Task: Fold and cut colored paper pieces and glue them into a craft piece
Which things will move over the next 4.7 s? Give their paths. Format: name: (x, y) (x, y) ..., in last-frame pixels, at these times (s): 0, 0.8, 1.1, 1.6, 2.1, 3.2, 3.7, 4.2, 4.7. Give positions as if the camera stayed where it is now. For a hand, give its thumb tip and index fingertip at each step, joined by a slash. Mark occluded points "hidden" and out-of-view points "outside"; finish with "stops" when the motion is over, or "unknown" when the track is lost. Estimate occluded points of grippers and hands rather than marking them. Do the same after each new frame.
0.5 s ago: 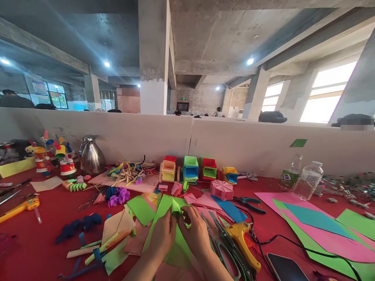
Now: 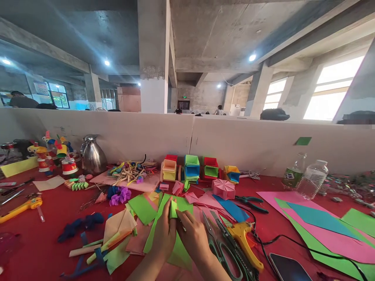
small green folded paper: (173, 209) (177, 217) (177, 218) (179, 222) (177, 226) (179, 220) (181, 216) (181, 215) (183, 212)
left hand: (172, 217)/(173, 198) (176, 226)/(176, 206) (177, 224)/(176, 208) (177, 230)/(179, 211) (178, 233)/(187, 218) (174, 232)/(179, 210) (174, 215)/(173, 216) (179, 217)/(177, 225) (178, 219)/(176, 210)
right hand: (180, 218)/(174, 214) (186, 226)/(178, 207) (185, 228)/(181, 211) (189, 230)/(182, 212) (187, 228)/(180, 210) (190, 215)/(185, 212) (194, 213)/(192, 213) (189, 217)/(187, 219) (186, 221)/(183, 216)

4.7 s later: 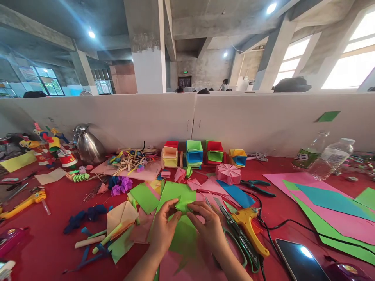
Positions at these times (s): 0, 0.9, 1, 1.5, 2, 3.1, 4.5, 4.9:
small green folded paper: (185, 203) (184, 206) (183, 206) (182, 208) (182, 208) (181, 203) (185, 209) (187, 219)
left hand: (181, 210)/(178, 200) (183, 208)/(181, 206) (183, 208)/(182, 209) (185, 212)/(183, 214) (185, 212)/(185, 208) (182, 214)/(183, 215) (183, 211)/(182, 218) (186, 221)/(188, 224)
right hand: (189, 212)/(186, 208) (190, 209)/(185, 209) (188, 210)/(184, 209) (188, 212)/(182, 211) (188, 213)/(182, 212) (184, 217)/(181, 219) (191, 207)/(189, 206) (191, 208)/(189, 199)

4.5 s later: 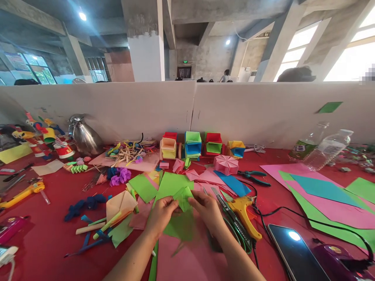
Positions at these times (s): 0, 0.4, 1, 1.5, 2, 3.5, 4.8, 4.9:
small green folded paper: (183, 198) (185, 207) (186, 212) (187, 209) (188, 208) (185, 200) (178, 198) (178, 197)
left hand: (181, 200)/(180, 206) (185, 210)/(186, 211) (184, 203)/(182, 217) (183, 204)/(185, 210) (183, 203)/(183, 193) (190, 209)/(186, 211) (180, 205)/(176, 188) (180, 204)/(178, 188)
right hand: (189, 196)/(187, 196) (190, 197)/(187, 188) (187, 202)/(186, 208) (189, 200)/(188, 202) (189, 197)/(188, 203) (190, 201)/(192, 203) (186, 202)/(180, 197) (186, 202)/(180, 195)

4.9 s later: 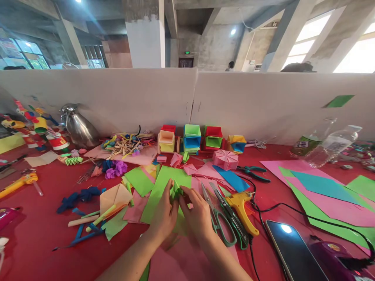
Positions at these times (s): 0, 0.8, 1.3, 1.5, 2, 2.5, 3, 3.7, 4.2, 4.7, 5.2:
small green folded paper: (175, 191) (176, 192) (176, 193) (177, 199) (175, 203) (176, 203) (184, 193) (181, 193) (181, 194) stops
left hand: (177, 199)/(175, 182) (173, 198)/(177, 182) (173, 197)/(179, 186) (174, 198)/(183, 195) (177, 196)/(181, 202) (176, 194)/(185, 198) (182, 198)/(180, 193) (181, 199)/(185, 201) (180, 197)/(184, 194) (181, 196)/(184, 191) (182, 199)/(183, 199)
right hand: (183, 196)/(177, 189) (183, 200)/(176, 188) (180, 202)/(176, 184) (186, 197)/(179, 186) (184, 199)/(176, 196) (184, 198)/(178, 200) (193, 189)/(189, 189) (187, 194)/(183, 193) (188, 193)/(184, 194) stops

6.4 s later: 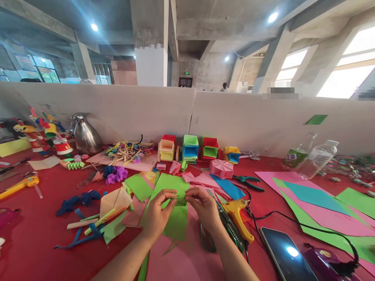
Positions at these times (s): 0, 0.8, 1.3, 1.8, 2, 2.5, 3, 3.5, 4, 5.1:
small green folded paper: (180, 198) (181, 197) (180, 199) (180, 199) (179, 200) (180, 201) (181, 204) stops
left hand: (175, 199)/(177, 199) (175, 200)/(177, 201) (175, 199)/(177, 201) (174, 198)/(176, 201) (174, 198)/(173, 197) (180, 201)/(181, 199) (182, 202)/(182, 207) (178, 197)/(174, 208) (179, 200)/(179, 204) (178, 198)/(176, 205)

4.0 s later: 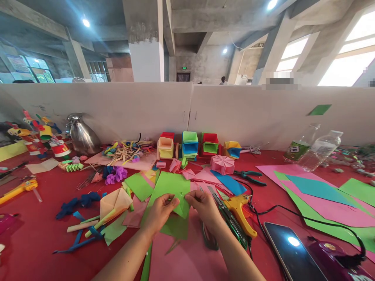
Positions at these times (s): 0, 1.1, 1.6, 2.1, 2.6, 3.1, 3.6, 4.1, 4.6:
left hand: (180, 198)/(180, 203) (178, 197)/(177, 203) (176, 195)/(175, 206) (184, 196)/(186, 197) (182, 188)/(186, 190) (176, 189)/(180, 192) (187, 195)/(188, 199) (188, 199)/(192, 210) (184, 195)/(184, 203)
right hand: (184, 196)/(186, 202) (183, 195)/(185, 201) (185, 194)/(189, 203) (185, 195)/(187, 205) (184, 194)/(188, 207) (180, 201)/(187, 211) (188, 194)/(188, 200) (189, 195)/(189, 199) (188, 197)/(185, 202)

